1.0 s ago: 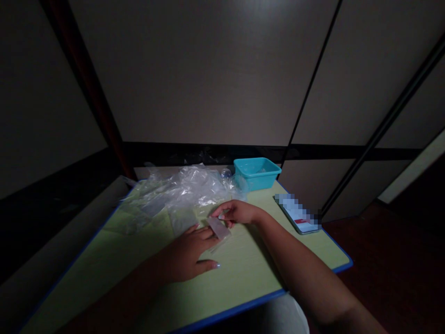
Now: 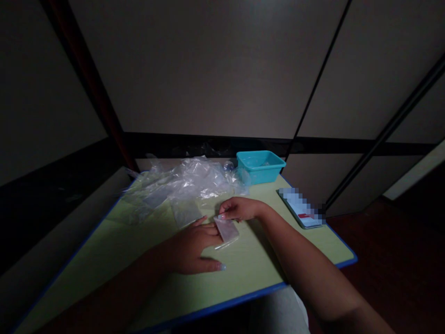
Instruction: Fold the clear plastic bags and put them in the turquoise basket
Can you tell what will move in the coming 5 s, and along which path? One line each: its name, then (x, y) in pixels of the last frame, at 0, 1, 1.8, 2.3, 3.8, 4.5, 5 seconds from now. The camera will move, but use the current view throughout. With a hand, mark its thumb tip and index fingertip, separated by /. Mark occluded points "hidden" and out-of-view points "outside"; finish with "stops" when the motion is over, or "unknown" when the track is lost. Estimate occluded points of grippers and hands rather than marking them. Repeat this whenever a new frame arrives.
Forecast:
folded clear plastic bag: (227, 231) (232, 237) (231, 237) (228, 239) (231, 242) stops
left hand: (220, 271)/(236, 240) (226, 283)/(243, 246) (225, 267)/(236, 253) (219, 226)/(215, 230) (215, 249)/(216, 232) (215, 248)/(218, 234) (215, 253)/(220, 232)
right hand: (220, 220)/(223, 221) (228, 228)/(227, 225) (229, 227)/(230, 224) (228, 227)/(229, 226) (231, 233)/(233, 230) (232, 232)/(232, 231) (229, 233)/(227, 231)

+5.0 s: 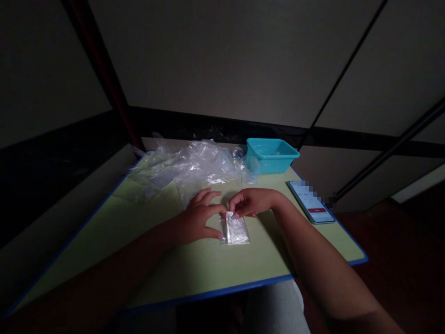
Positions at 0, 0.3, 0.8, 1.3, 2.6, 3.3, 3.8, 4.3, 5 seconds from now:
left hand: (219, 239)/(225, 219) (219, 245)/(226, 216) (223, 222)/(223, 222) (222, 215)/(222, 219) (219, 215)/(218, 221) (219, 219)/(215, 216) (225, 242)/(220, 219) (227, 261)/(228, 219) (226, 259)/(232, 215)
right hand: (236, 222)/(234, 220) (234, 220)/(231, 219) (231, 221)/(231, 219) (231, 221)/(230, 219) (235, 228)/(229, 217) (232, 224)/(229, 217) (232, 227)/(228, 217) (235, 231)/(230, 218) (231, 224)/(231, 222)

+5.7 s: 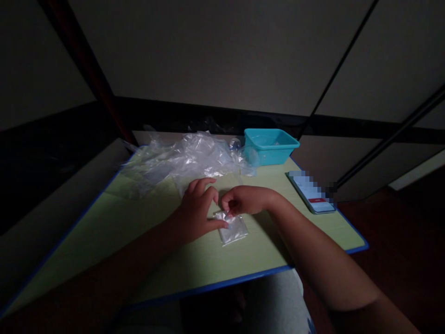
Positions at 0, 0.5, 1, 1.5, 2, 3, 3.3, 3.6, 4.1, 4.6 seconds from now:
left hand: (225, 224)/(216, 206) (223, 231)/(216, 209) (224, 232)/(216, 208) (225, 230)/(224, 215) (223, 234)/(227, 213) (225, 239)/(223, 216) (225, 239)/(222, 216) (226, 240)/(225, 215) (227, 241)/(220, 219) (227, 243)/(219, 219)
right hand: (230, 218)/(229, 216) (230, 219)/(228, 216) (229, 209)/(228, 202) (241, 230)/(243, 221) (243, 236)/(243, 221) (239, 217)/(235, 216) (241, 218)/(242, 223) (240, 210)/(237, 215) (235, 213)/(235, 222) (238, 218)/(244, 222)

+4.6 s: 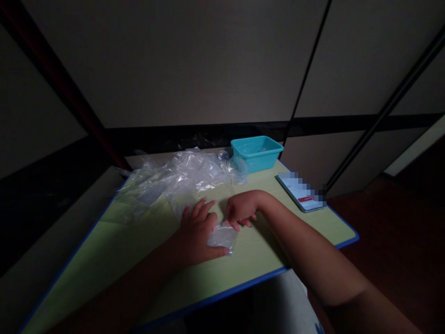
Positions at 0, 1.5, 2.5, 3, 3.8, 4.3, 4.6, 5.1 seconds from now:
folded clear plastic bag: (223, 238) (223, 239) (223, 241) (221, 244) (222, 231) (224, 229) (225, 230) (226, 236)
left hand: (224, 255)/(214, 232) (227, 256)/(217, 228) (195, 190)/(215, 212) (197, 193)/(216, 214) (212, 225)/(216, 222) (219, 241)/(216, 229) (219, 245)/(217, 224) (220, 248)/(222, 211)
right hand: (232, 228)/(238, 231) (230, 234)/(229, 242) (230, 242)/(231, 240) (229, 257)/(229, 254) (232, 225)/(231, 221) (225, 217)/(229, 219) (226, 224)/(232, 220) (231, 240)/(236, 226)

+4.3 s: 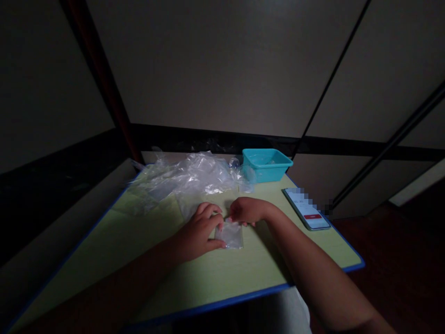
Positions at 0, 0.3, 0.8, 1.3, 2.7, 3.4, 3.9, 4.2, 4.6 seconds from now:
folded clear plastic bag: (229, 235) (230, 236) (231, 242) (230, 241) (212, 208) (232, 178) (291, 150) (312, 144) (275, 158)
left hand: (223, 246)/(222, 233) (223, 250)/(224, 229) (223, 253)/(230, 216) (225, 225)/(230, 216) (210, 199)/(210, 199) (216, 189)/(215, 199) (257, 168)/(256, 162) (260, 172)/(256, 171) (261, 178)/(259, 172)
right hand: (232, 222)/(235, 225) (231, 230)/(238, 226) (237, 246)/(241, 233) (235, 236)/(236, 231) (217, 207)/(225, 206) (239, 175)/(244, 178) (297, 152)/(293, 158) (320, 143)/(318, 149) (277, 155)/(272, 150)

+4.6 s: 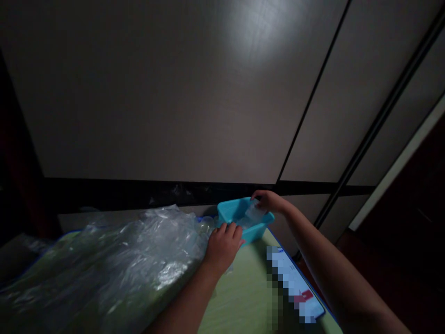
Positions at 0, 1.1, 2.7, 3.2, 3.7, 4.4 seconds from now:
folded clear plastic bag: (256, 212) (249, 221) stops
right hand: (257, 208)/(251, 201) (247, 212)/(246, 209) (246, 216)/(242, 217) unknown

